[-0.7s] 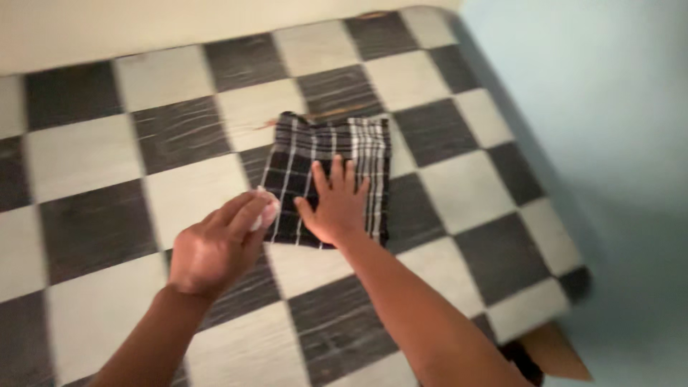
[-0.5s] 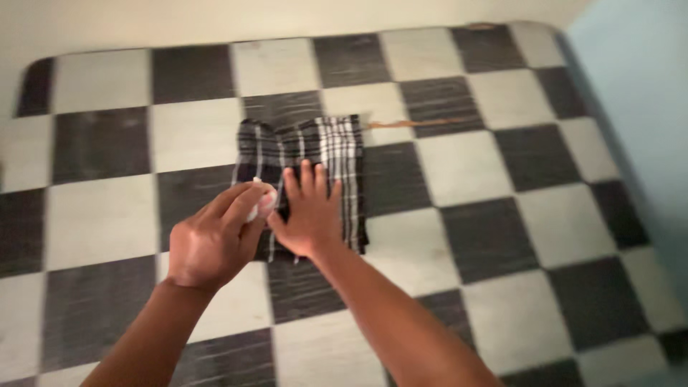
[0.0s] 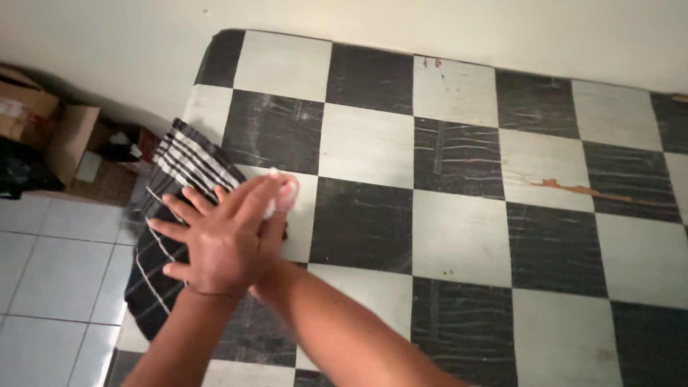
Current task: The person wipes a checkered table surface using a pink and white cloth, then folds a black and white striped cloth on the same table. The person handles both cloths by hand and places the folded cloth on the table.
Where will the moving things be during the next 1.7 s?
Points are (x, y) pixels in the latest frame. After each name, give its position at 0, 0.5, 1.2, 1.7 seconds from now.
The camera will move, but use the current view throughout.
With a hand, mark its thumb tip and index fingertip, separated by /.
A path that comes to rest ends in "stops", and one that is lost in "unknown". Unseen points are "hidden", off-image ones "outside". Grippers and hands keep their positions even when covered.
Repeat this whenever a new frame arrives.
black and white striped cloth: (188, 220) (438, 124) outside outside
small pink and white spray bottle: (279, 193) (370, 153) (664, 201) outside
left hand: (285, 199)/(277, 177) (382, 150)/(372, 142) (677, 205)/(659, 195) outside
right hand: (173, 270)/(159, 219) (419, 141)/(432, 107) outside outside

